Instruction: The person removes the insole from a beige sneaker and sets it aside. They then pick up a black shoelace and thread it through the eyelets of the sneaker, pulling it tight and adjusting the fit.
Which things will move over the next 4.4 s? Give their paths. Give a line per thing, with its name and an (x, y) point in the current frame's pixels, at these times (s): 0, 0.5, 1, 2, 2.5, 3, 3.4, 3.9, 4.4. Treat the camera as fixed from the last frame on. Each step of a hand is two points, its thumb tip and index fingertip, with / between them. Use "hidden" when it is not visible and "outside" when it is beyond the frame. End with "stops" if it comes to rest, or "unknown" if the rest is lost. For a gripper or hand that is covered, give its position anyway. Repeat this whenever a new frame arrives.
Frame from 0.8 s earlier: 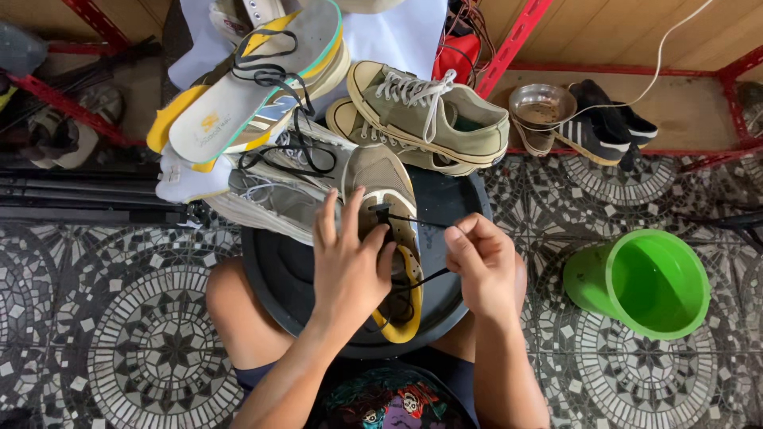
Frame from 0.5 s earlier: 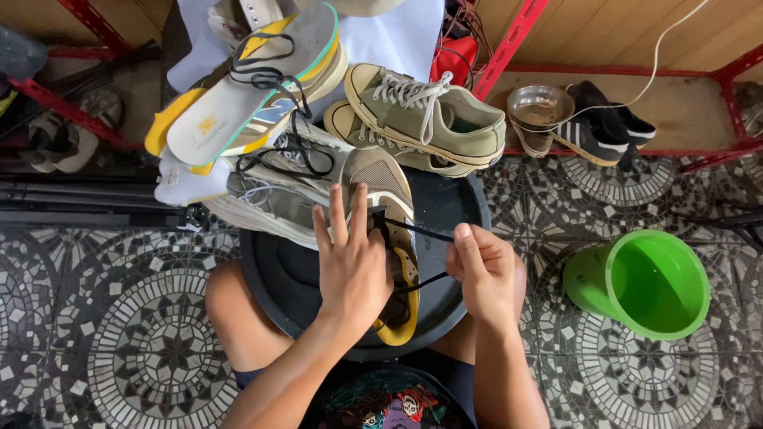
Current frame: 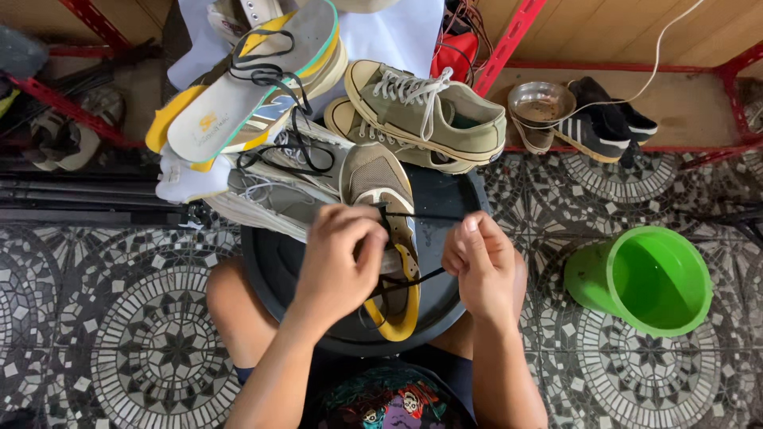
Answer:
black shoelace: (420, 217) (419, 215) (426, 224) (398, 198) (385, 221) (366, 205) (361, 196) (373, 204) (372, 214)
left hand: (379, 233)/(383, 243) (309, 254)/(319, 253) (298, 265)/(312, 245) (392, 248)/(386, 245) (410, 255)/(410, 257) (297, 96)/(323, 95) (385, 220)/(367, 193) (394, 250)/(412, 237) (393, 204)/(390, 200)
right hand: (470, 221)/(457, 248) (475, 225)/(460, 238) (481, 234)/(470, 255) (429, 228)/(413, 248) (404, 238)/(394, 266) (421, 277)/(409, 296) (428, 247)/(409, 264) (411, 251)/(395, 278) (401, 250)/(399, 265)

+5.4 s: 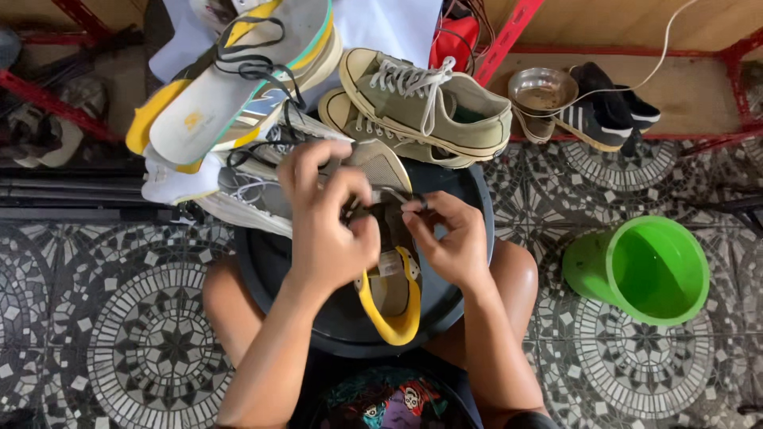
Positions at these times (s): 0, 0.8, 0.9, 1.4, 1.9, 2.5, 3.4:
black shoelace: (389, 194) (380, 198) (379, 196) (375, 197) (379, 198) (376, 201) (390, 241)
left hand: (354, 218)/(362, 203) (383, 227)/(382, 217) (386, 224)/(383, 218) (383, 227)/(385, 219) (389, 222)/(387, 216) (381, 231)/(383, 236) outside
right hand: (409, 211)/(408, 211) (400, 217)/(402, 216) (401, 217)/(406, 224) (395, 235)/(403, 224) stops

